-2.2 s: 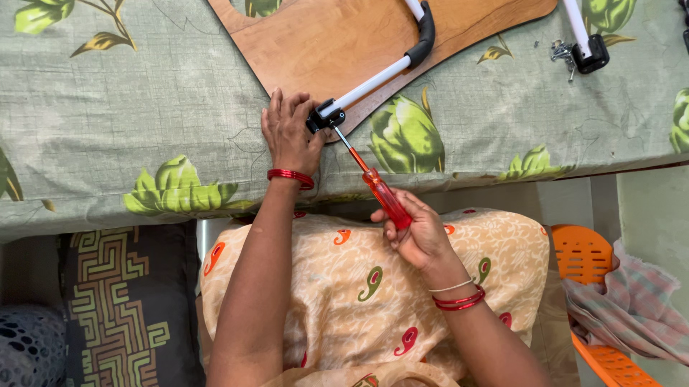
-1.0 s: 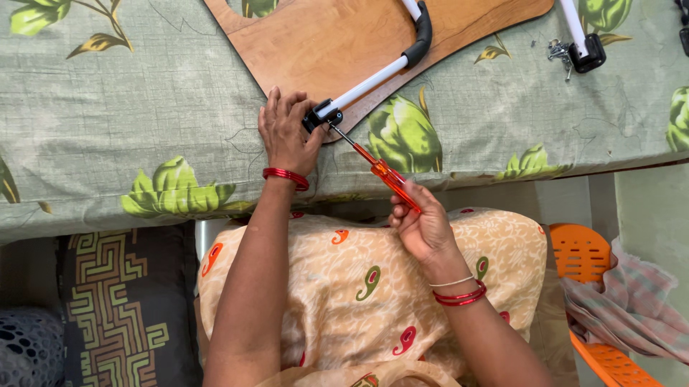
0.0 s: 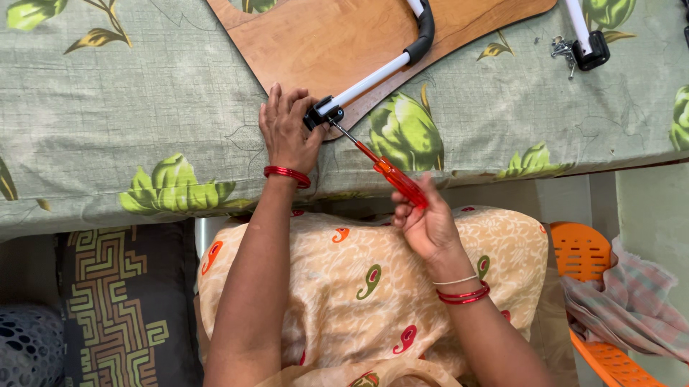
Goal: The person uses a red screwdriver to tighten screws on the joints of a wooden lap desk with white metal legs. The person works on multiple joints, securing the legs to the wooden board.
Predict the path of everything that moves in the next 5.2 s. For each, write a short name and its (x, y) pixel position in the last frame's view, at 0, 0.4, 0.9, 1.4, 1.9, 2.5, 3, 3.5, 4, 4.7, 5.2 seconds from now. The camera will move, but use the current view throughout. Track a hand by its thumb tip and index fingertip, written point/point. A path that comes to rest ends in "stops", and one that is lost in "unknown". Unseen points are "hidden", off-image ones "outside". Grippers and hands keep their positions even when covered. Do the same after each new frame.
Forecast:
right hand: (422, 181)/(408, 182) (427, 182)/(407, 183) (416, 186)/(396, 186) (408, 192)/(404, 185) (420, 181)/(405, 183) (407, 190)/(408, 183) (414, 184)/(398, 186) (415, 184)/(406, 184) (415, 183)/(405, 188) (416, 183)/(399, 187) (400, 193)/(397, 185)

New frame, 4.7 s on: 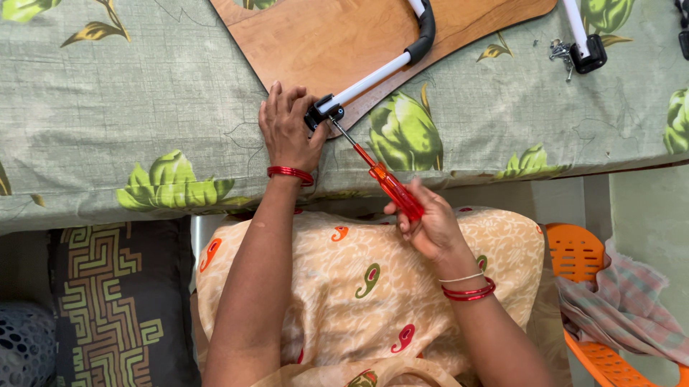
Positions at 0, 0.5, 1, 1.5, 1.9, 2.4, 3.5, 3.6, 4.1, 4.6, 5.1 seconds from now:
red screwdriver: (378, 172) (376, 174) (375, 175) (376, 175) (375, 175) (371, 179) (370, 181) (368, 183) (437, 122) (422, 84) (422, 84)
left hand: (326, 126)/(316, 103) (325, 126)/(315, 105) (326, 126)/(315, 105) (325, 125)/(315, 104) (326, 125)/(316, 104) (324, 126)/(314, 104) (326, 128)/(315, 106) (326, 129)/(316, 106) (323, 128)/(317, 102) (313, 112)/(320, 104) (318, 107)/(320, 105)
right hand: (416, 182)/(399, 185) (400, 191)/(397, 183) (408, 186)/(391, 186) (401, 191)/(400, 180) (406, 187)/(388, 182) (391, 193)/(385, 182) (393, 192)/(383, 187) (385, 188)/(375, 196) (433, 135)/(436, 137) (359, 123)/(364, 122) (327, 128)/(335, 129)

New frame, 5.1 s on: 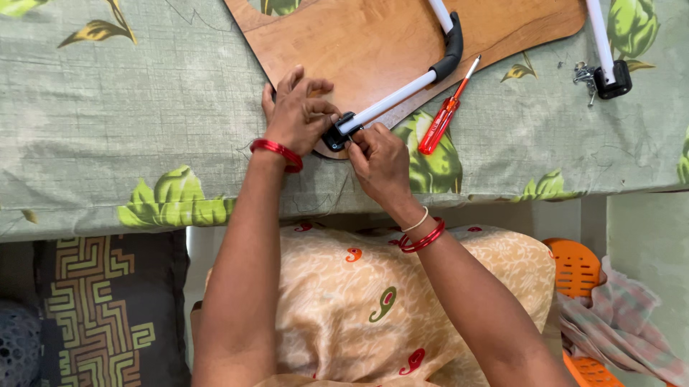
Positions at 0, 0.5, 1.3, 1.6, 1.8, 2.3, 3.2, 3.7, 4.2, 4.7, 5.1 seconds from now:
red screwdriver: (450, 105) (450, 105) (450, 105) (450, 105) (450, 105) (439, 103) (422, 124) (412, 126) (412, 122) (391, 106) (387, 87)
small silver screw: (351, 140) (356, 141) (506, 135) (578, 103) hidden hidden hidden hidden hidden hidden hidden
left hand: (338, 119)/(339, 116) (329, 97)/(329, 102) (517, 143)/(521, 130) (519, 150)/(523, 126) (516, 150)/(522, 131) (358, 139)/(356, 116) (344, 146)/(335, 110) (344, 146)/(336, 111) (346, 145)/(336, 110) (355, 134)/(342, 97) (396, 103)/(396, 73)
right hand: (348, 144)/(356, 145) (360, 147)/(363, 157) (515, 133)/(519, 130) (584, 101)/(592, 98) (552, 114)/(550, 110) (401, 140)/(418, 115) (451, 109)/(477, 81) (430, 109)/(454, 77) (430, 104)/(456, 73) (399, 82)/(407, 42) (394, 65)/(399, 32)

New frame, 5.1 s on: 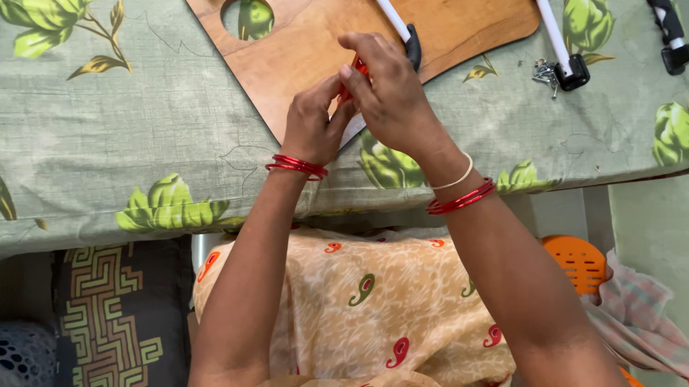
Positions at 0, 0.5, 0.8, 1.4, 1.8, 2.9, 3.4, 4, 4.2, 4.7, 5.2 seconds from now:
red screwdriver: (348, 88) (352, 99) (353, 105) (352, 105) (349, 100) (351, 105) (350, 102) (350, 109) stops
left hand: (358, 101)/(355, 77) (364, 108)/(352, 94) (356, 115)/(357, 99) (366, 113)/(355, 95) (358, 106)/(354, 79) (365, 106)/(353, 91) (360, 108)/(356, 84) (364, 110)/(357, 87) (362, 110)/(352, 91) (364, 111)/(356, 93) (364, 114)/(356, 95)
right hand: (345, 66)/(345, 40) (355, 2)/(335, 33) (336, 24)/(325, 51) (342, 83)/(376, 80) (354, 91)/(361, 86) (348, 89)/(375, 83) (349, 96)/(369, 89) (345, 96)/(366, 89) (362, 103)/(356, 99) (357, 103)/(357, 98) (356, 104)/(363, 101)

